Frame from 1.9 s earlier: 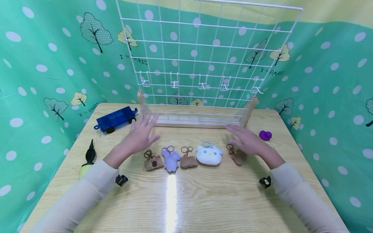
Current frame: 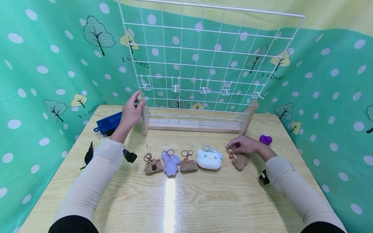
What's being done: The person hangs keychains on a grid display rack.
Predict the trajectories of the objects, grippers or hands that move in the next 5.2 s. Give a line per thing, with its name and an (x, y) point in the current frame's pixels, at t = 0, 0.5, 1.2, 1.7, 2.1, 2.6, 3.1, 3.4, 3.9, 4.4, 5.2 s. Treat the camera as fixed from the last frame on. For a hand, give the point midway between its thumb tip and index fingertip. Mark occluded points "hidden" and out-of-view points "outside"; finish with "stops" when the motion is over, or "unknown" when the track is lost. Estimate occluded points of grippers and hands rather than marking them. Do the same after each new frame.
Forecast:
brown capybara plush keychain: (240, 161) (239, 160) (239, 161) (239, 160) (233, 147) (242, 134) (248, 124) (254, 118) (253, 114) stops
right hand: (228, 152) (230, 151) (232, 150) (236, 145) (240, 138) (250, 123) (260, 110) (264, 102) (263, 98) (262, 106) (242, 124)

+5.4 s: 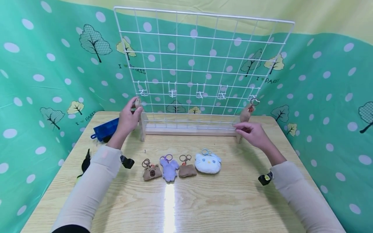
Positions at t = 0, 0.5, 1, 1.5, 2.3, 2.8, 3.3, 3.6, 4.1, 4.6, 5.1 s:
white Hello Kitty plush keychain: (208, 164) (208, 164) (208, 164) (208, 164) (208, 164) (207, 164) (208, 163) (208, 163) (209, 154) (215, 140) (218, 131)
right hand: (234, 129) (220, 135) (209, 141) (202, 151) (201, 151) (204, 152) (204, 151) (206, 147) (211, 137) (216, 128) (220, 117)

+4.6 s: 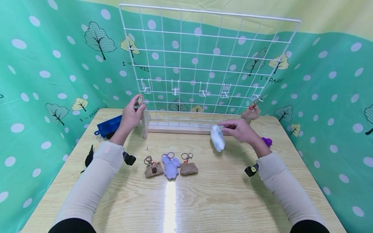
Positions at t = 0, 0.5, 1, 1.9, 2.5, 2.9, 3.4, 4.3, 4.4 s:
white Hello Kitty plush keychain: (217, 138) (221, 130) (223, 123) (220, 116) (219, 114) stops
right hand: (218, 127) (223, 116) (225, 106) (226, 97) (228, 98) (221, 106) (205, 121) (184, 144) (183, 147)

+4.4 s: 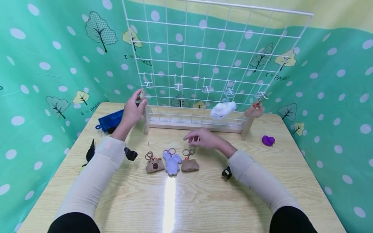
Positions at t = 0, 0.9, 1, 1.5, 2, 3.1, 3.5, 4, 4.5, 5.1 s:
brown capybara plush keychain: (190, 165) (190, 165) (190, 166) (190, 166) (190, 166) (190, 164) (193, 155) (202, 140) (202, 127) (202, 115)
right hand: (184, 143) (181, 153) (182, 154) (183, 155) (185, 155) (193, 151) (193, 142) (202, 126) (204, 111) (205, 98)

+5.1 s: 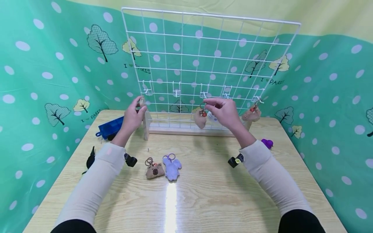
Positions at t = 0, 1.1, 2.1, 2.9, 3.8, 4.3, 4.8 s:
brown capybara plush keychain: (200, 119) (202, 112) stops
left hand: (140, 99) (140, 99) (130, 102) (147, 145) (147, 162) (147, 161) (146, 159)
right hand: (202, 103) (208, 101) (253, 107) (259, 105) stops

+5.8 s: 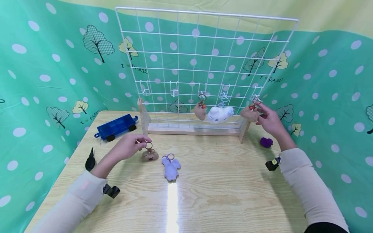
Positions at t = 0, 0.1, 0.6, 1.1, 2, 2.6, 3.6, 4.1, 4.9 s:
brown capybara plush keychain with dark snout: (150, 155) (150, 150) (158, 142) (167, 129) (174, 114) stops
left hand: (145, 144) (146, 142) (154, 132) (162, 115) (169, 97) (170, 96) (161, 119) (162, 132) (169, 151)

